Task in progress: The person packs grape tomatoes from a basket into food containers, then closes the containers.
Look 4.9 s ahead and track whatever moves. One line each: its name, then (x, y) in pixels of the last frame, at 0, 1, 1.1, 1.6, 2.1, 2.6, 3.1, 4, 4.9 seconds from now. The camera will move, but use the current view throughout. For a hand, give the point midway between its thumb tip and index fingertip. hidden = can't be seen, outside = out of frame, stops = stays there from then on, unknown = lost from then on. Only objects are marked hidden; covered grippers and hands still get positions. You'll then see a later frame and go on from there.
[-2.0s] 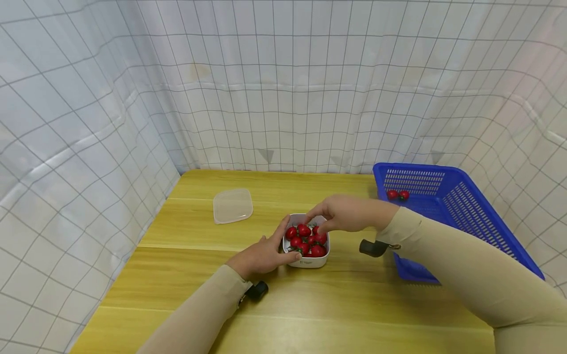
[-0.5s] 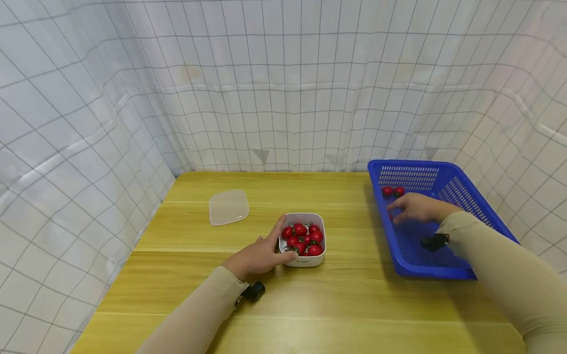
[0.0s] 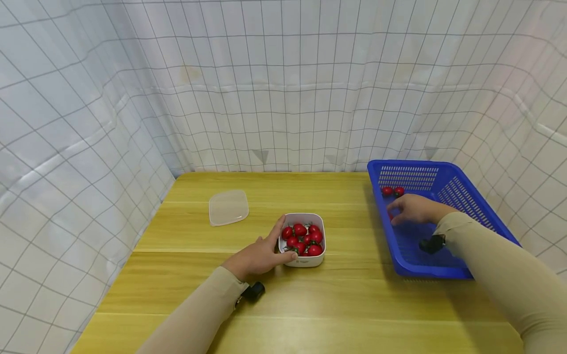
red grape tomato: (391, 215) (391, 217) (391, 216) (391, 217) (391, 217) (392, 217) (391, 217) (393, 205) (321, 212)

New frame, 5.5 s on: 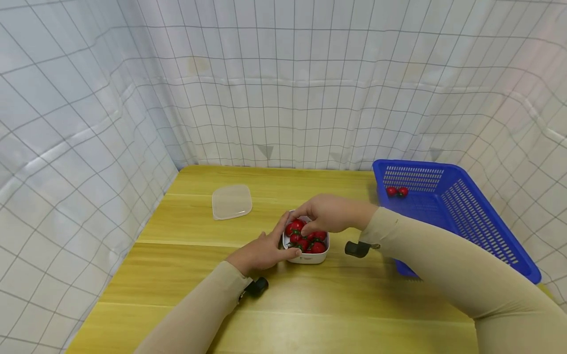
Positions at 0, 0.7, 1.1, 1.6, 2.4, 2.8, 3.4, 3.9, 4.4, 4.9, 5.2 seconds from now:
right hand: (286, 229) (294, 215) (350, 171) (393, 179) (397, 191) (397, 193) (397, 198) stops

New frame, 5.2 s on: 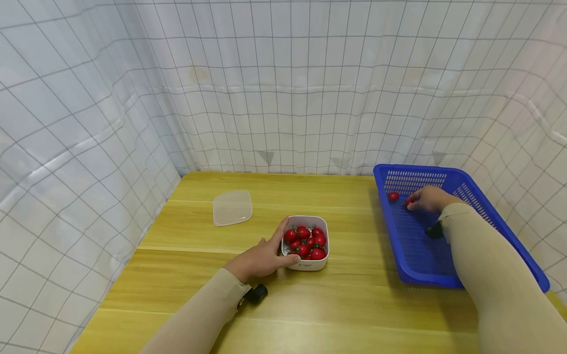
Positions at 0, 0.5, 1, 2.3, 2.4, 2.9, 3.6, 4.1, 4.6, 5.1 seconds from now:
red grape tomato: (409, 202) (410, 202) (410, 202) (409, 202) (410, 203) (414, 189) (345, 189) (313, 222) (308, 230) (306, 238)
right hand: (399, 206) (399, 206) (399, 206) (399, 206) (400, 207) (402, 192) (331, 193) (301, 227) (297, 233) (298, 228)

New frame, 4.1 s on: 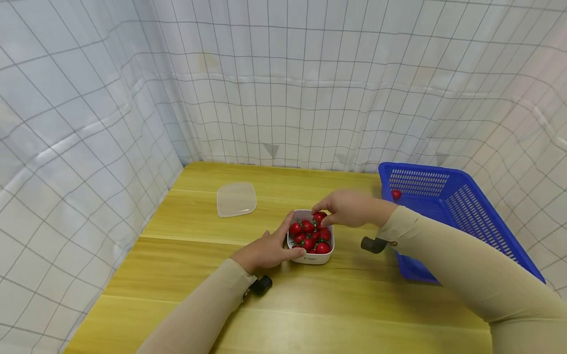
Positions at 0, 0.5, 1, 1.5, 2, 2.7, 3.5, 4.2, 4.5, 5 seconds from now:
red grape tomato: (319, 217) (314, 225) (312, 233) stops
right hand: (308, 221) (303, 227) (304, 222) (358, 170) (390, 185) (389, 195) (387, 199) stops

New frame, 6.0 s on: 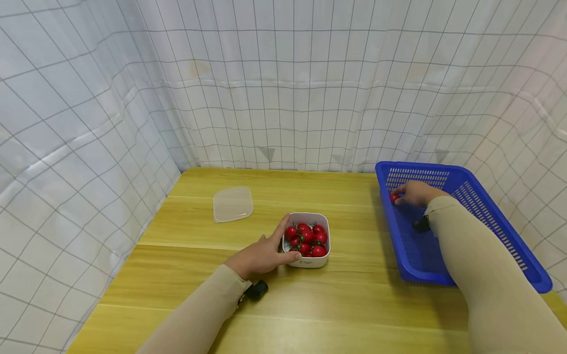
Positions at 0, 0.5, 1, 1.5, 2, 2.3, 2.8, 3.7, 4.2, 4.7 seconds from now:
red grape tomato: (394, 197) (394, 197) (395, 198) (398, 196) (400, 165) (358, 178) (321, 215) (317, 221) stops
right hand: (384, 199) (385, 199) (384, 201) (387, 199) (385, 169) (346, 179) (311, 218) (307, 223) stops

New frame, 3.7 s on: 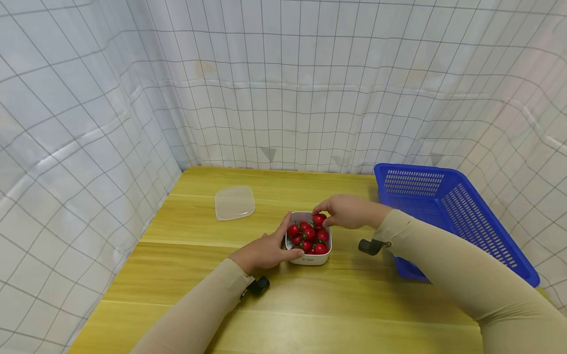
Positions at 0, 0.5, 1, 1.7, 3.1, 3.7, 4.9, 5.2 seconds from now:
right hand: (309, 222) (308, 222) (309, 223) (305, 208) (234, 197) (237, 208) (242, 215) (240, 216)

